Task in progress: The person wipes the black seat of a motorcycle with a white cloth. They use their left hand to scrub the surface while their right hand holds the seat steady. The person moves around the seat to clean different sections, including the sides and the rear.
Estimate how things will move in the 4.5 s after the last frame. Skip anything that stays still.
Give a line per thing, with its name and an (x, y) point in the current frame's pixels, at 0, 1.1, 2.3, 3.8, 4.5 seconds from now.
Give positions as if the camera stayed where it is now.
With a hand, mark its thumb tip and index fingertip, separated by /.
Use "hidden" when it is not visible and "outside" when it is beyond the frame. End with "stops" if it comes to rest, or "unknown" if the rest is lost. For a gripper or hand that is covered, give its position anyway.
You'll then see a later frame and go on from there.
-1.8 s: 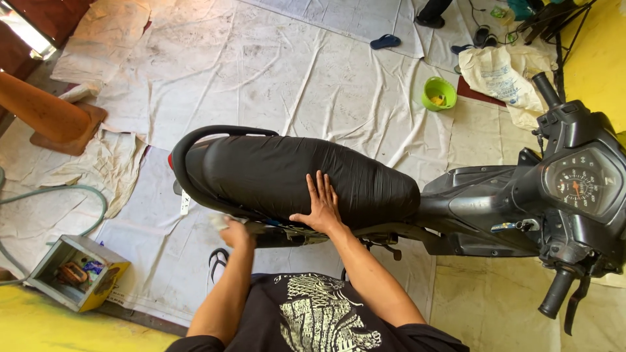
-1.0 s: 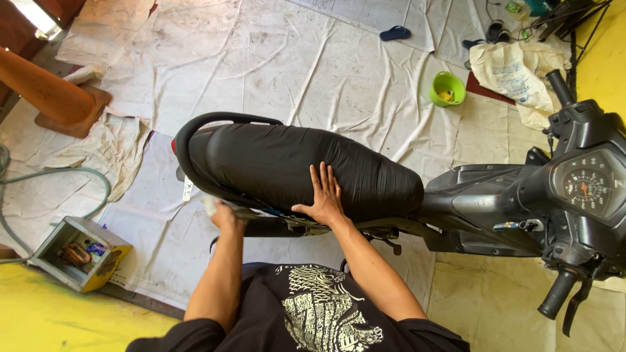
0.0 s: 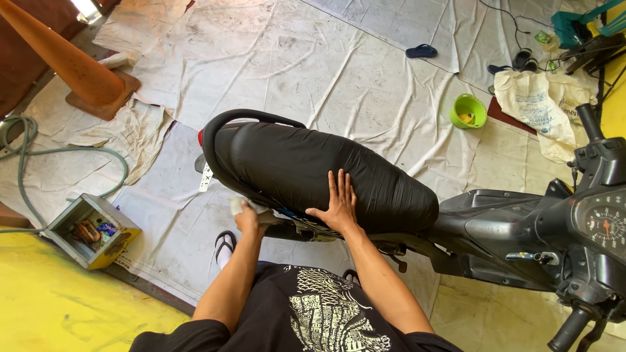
white cloth: (241, 206) (199, 180) (238, 205) (197, 167) (194, 160)
left hand: (245, 195)/(248, 208) (204, 167)/(205, 173) (243, 191)/(244, 199) (206, 157)/(204, 162) (202, 151)/(197, 153)

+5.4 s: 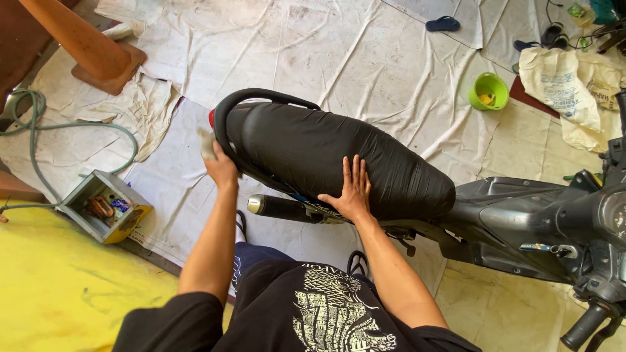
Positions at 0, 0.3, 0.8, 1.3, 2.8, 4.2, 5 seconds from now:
white cloth: (207, 146) (240, 180) (243, 180) (229, 175) (280, 208) (261, 191) (281, 196)
left hand: (216, 138)/(211, 138) (241, 167)/(239, 168) (244, 168)/(247, 174) (231, 165)/(228, 168) (284, 207)/(282, 203) (265, 188)/(263, 191) (288, 195)/(288, 196)
right hand: (317, 196)/(345, 157) (316, 196)/(344, 156) (317, 193)/(345, 153) (314, 194)/(341, 154) (314, 196)/(337, 164) (304, 190)/(329, 153) (313, 190)/(337, 159)

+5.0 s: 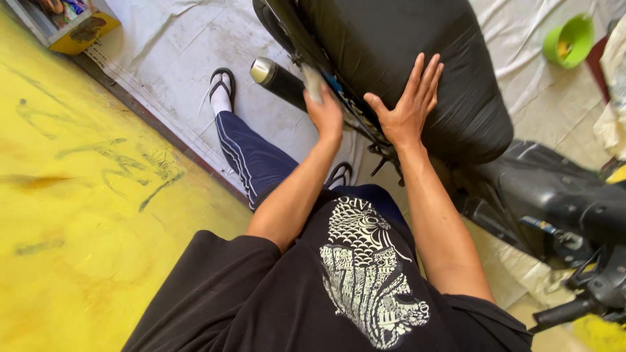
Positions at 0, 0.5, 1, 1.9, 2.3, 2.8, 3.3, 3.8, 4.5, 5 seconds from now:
white cloth: (313, 83) (361, 127) (370, 116) (399, 142) (409, 151) (387, 130) (407, 154) (411, 157) (397, 160) (401, 152)
left hand: (324, 86)/(320, 86) (362, 117)/(362, 120) (440, 56)/(436, 49) (423, 121)/(450, 114) (419, 120)/(444, 111) (417, 124)/(441, 113) (420, 125)/(446, 116) (423, 121)/(450, 115) (414, 117)/(441, 113) (411, 122)/(441, 117)
right hand: (366, 93)/(421, 60) (363, 138)/(374, 125) (382, 117)/(385, 126) unknown

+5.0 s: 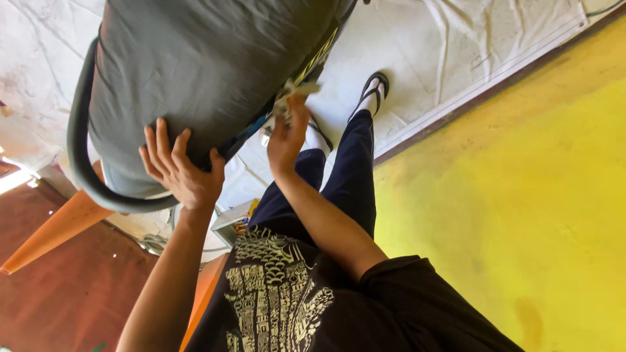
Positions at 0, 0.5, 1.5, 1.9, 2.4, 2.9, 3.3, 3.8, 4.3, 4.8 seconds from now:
white cloth: (290, 102) (320, 57) (306, 77) (256, 120) (250, 148) (316, 93) (343, 57) (325, 71) (242, 169) (264, 179)
left hand: (214, 147)/(188, 130) (214, 153)/(139, 142) (196, 152)/(155, 159) (196, 155)/(158, 162) (177, 157)/(153, 159) (171, 165)/(161, 168) (167, 165)/(153, 167) (165, 166)/(152, 164) (159, 175)/(156, 173) (253, 188)/(257, 169)
right hand: (285, 111)/(291, 94) (323, 55)/(336, 41) (313, 53)/(322, 43) (263, 119)/(255, 111) (244, 148)/(253, 132) (322, 80)/(330, 74) (354, 47)/(360, 37) (342, 49)/(344, 41) (256, 146)/(257, 138) (265, 173)/(271, 160)

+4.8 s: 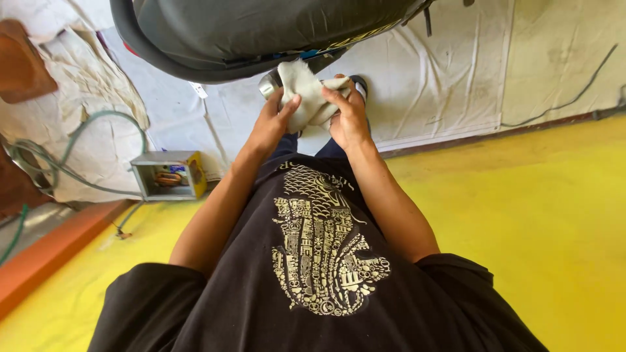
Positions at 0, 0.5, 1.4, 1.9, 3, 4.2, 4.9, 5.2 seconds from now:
white cloth: (309, 96) (312, 115) (230, 116) (290, 81) (301, 73) hidden (213, 83) (263, 81)
left hand: (301, 97)/(289, 87) (304, 98)/(301, 92) (240, 110)/(244, 105) (292, 74)/(297, 68) (309, 66)/(310, 62) (190, 92)/(173, 95) (250, 77)/(204, 73) (284, 86)/(257, 74)
right hand: (324, 89)/(332, 81) (314, 120)/(312, 107) (207, 44)/(174, 26) (202, 22)/outside (210, 18)/outside (201, 15)/(164, 5) (200, 13)/(166, 2) (197, 19)/(163, 10)

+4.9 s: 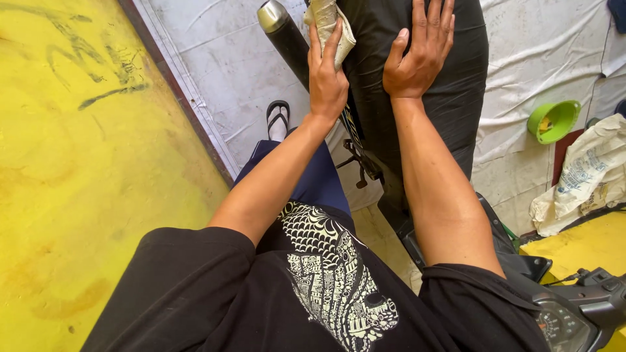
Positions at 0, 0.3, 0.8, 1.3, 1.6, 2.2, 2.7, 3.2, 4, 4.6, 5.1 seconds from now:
white cloth: (328, 25) (332, 84) (316, 44) (311, 30) (307, 19) outside outside outside (279, 18) (311, 58) (330, 79)
left hand: (336, 69)/(342, 23) (330, 107)/(339, 79) (328, 51)/(337, 62) (319, 38)/(334, 45) (313, 21)/(326, 34) outside (319, 17)/outside (326, 6)/outside (288, 27)/(295, 33) (319, 67)/(320, 74) (341, 88)/(333, 90)

